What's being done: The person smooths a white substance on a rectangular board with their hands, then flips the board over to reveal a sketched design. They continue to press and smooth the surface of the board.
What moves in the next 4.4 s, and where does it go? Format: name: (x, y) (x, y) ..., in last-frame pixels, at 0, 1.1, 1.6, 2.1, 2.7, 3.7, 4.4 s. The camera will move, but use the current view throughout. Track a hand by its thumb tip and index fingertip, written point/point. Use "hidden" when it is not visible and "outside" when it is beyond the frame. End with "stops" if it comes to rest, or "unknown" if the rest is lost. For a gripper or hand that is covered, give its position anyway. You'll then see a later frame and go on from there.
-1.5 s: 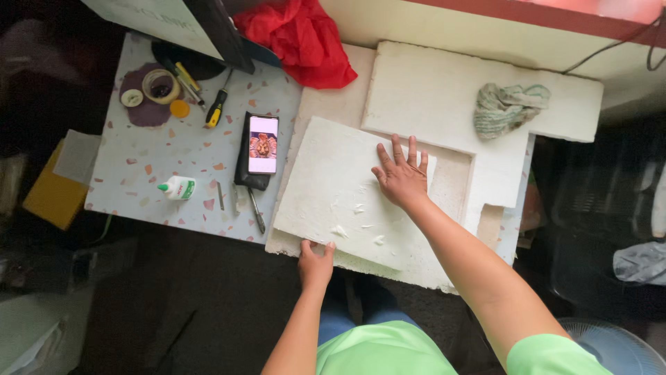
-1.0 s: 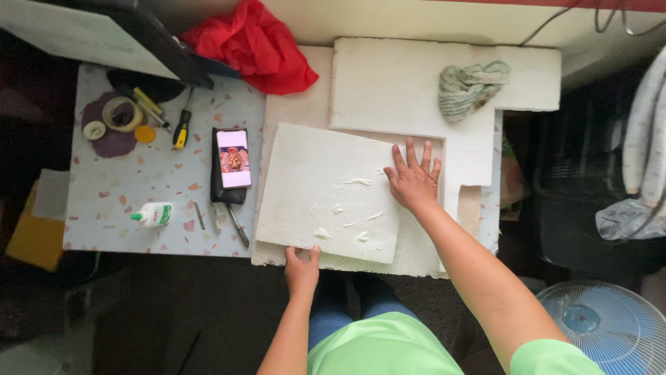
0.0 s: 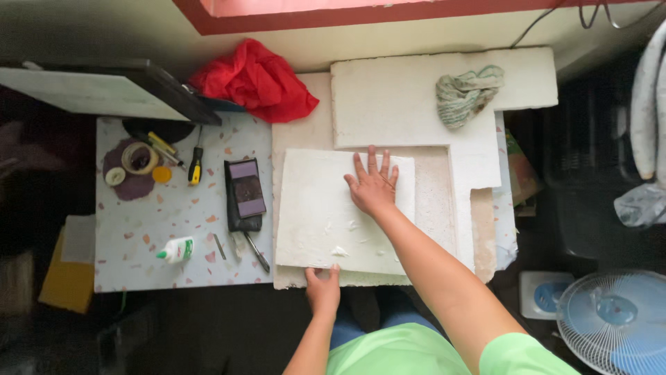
right hand: (347, 175)/(356, 154) (375, 199)/(377, 182) (406, 181)/(406, 165) (409, 177)/(403, 162) (415, 180)/(405, 167) (391, 195)/(390, 173) (388, 209)/(398, 187)

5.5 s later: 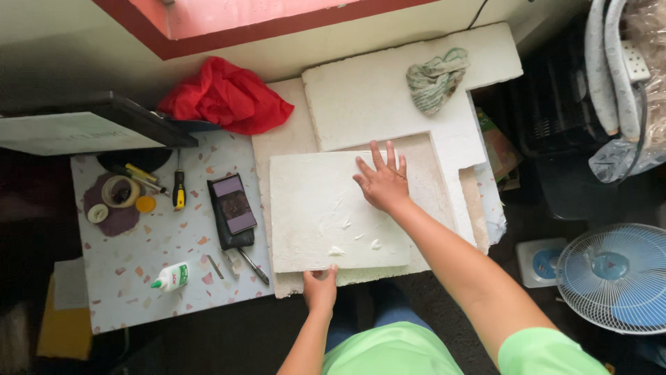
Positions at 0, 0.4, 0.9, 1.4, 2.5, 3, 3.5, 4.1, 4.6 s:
left hand: (333, 265)/(321, 271) (334, 265)/(322, 271) (334, 264)/(321, 268) (333, 266)/(321, 272) (334, 266)/(321, 271) (351, 279)/(342, 279) (349, 268)/(349, 281) stops
right hand: (355, 174)/(357, 158) (339, 218)/(332, 200) (320, 249)/(312, 229) (336, 201)/(346, 175) (471, 209)/(418, 205) (413, 238)/(415, 217) (390, 234)/(387, 213) (373, 276)/(366, 255) (383, 268)/(388, 245)

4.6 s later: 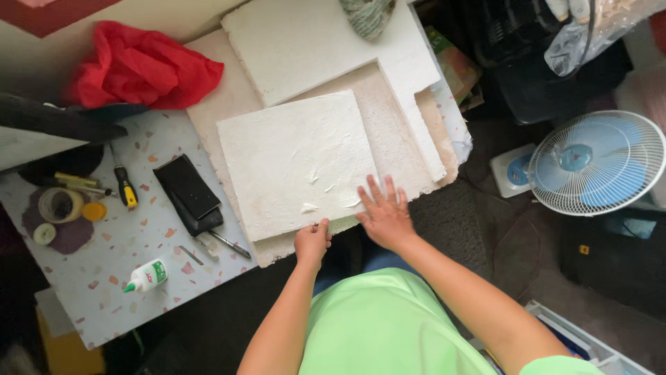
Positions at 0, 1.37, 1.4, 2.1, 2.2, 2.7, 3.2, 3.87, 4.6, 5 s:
white rectangular foam board: (299, 165) (314, 159) stops
left hand: (325, 222)/(328, 235) (289, 243)/(251, 222) (289, 243)/(251, 222) (293, 240)/(263, 226) stops
right hand: (355, 213)/(357, 189) (351, 218)/(359, 191) (349, 219)/(356, 192) (310, 242)/(315, 210) (321, 237)/(323, 207) (371, 211)/(386, 181) (361, 230)/(368, 199) (332, 224)/(338, 199) (328, 219)/(330, 195) (359, 199)/(360, 175)

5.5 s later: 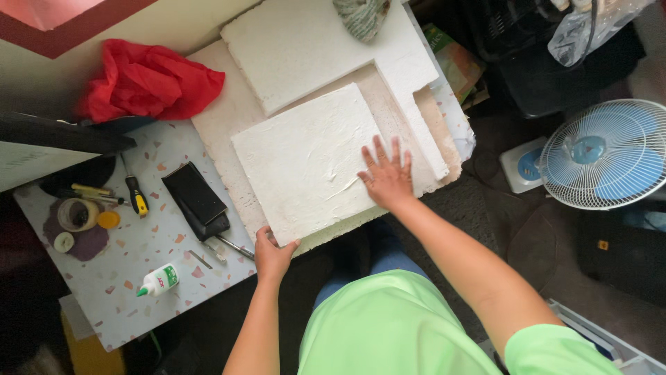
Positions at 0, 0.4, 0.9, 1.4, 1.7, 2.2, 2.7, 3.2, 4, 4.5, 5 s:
white rectangular foam board: (314, 164) (314, 164) (316, 164) (317, 164) (318, 163) (317, 165) (318, 164) (318, 164) (319, 164) (302, 172) (287, 173)
left hand: (299, 242)/(268, 229) (299, 243)/(268, 229) (299, 241)/(268, 227) (300, 241)/(269, 227) (300, 242)/(269, 228) (298, 242)/(268, 228) (299, 243)/(269, 229) (299, 242)/(269, 229) (299, 241)/(269, 228) (259, 241)/(238, 236) (344, 255)/(340, 249)
right hand: (357, 171)/(364, 150) (352, 170)/(354, 147) (354, 190)/(345, 175) (347, 184)/(341, 167) (359, 169)/(358, 148) (336, 170)/(332, 155) (327, 186)/(331, 160) (313, 203)/(309, 179) (376, 157)/(373, 138) (368, 175)/(363, 155) (333, 143)/(321, 126)

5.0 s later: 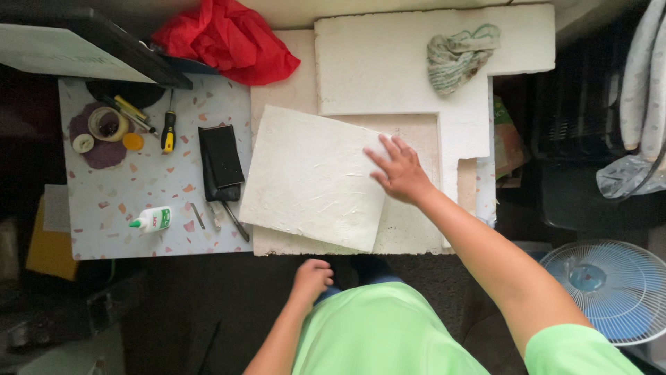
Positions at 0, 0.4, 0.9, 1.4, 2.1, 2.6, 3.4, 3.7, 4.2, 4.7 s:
white rectangular foam board: (315, 178) (313, 176) (323, 185) (340, 188) stops
left hand: (329, 273)/(327, 266) (326, 253)/(308, 238) (296, 263)/(277, 234) (284, 233)/(285, 205) (296, 261)/(282, 231) (295, 259)/(282, 229) (275, 262)/(283, 229) (268, 264)/(283, 232) (269, 262)/(285, 232) (288, 265)/(284, 236)
right hand: (370, 172)/(365, 151) (379, 142)/(378, 122) (403, 213)/(410, 192) (400, 237)/(414, 221) (354, 224)/(354, 202) (356, 248)/(350, 228) (336, 265)/(346, 236) (324, 266)/(338, 237) (292, 272)/(296, 243) (384, 248)/(404, 227)

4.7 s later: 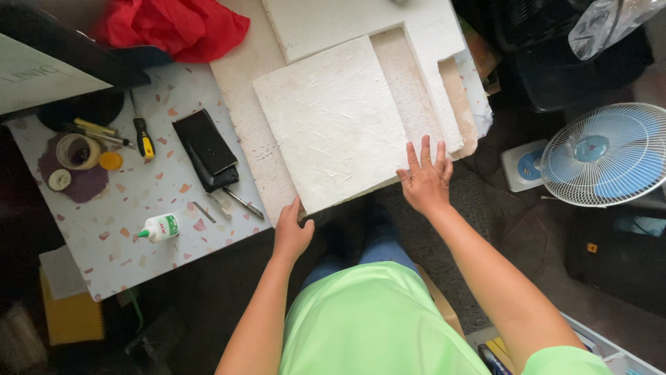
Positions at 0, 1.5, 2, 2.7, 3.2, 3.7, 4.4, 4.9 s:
left hand: (311, 221)/(296, 198) (296, 235)/(297, 198) (300, 232)/(295, 197) (294, 238)/(291, 202) (297, 235)/(289, 201) (312, 224)/(294, 198) stops
right hand: (397, 170)/(408, 145) (312, 228)/(302, 209) (374, 143)/(387, 119) (305, 217)/(297, 188) (316, 219)/(304, 201) (355, 138)/(361, 114) (301, 189)/(294, 163) (320, 234)/(300, 218)

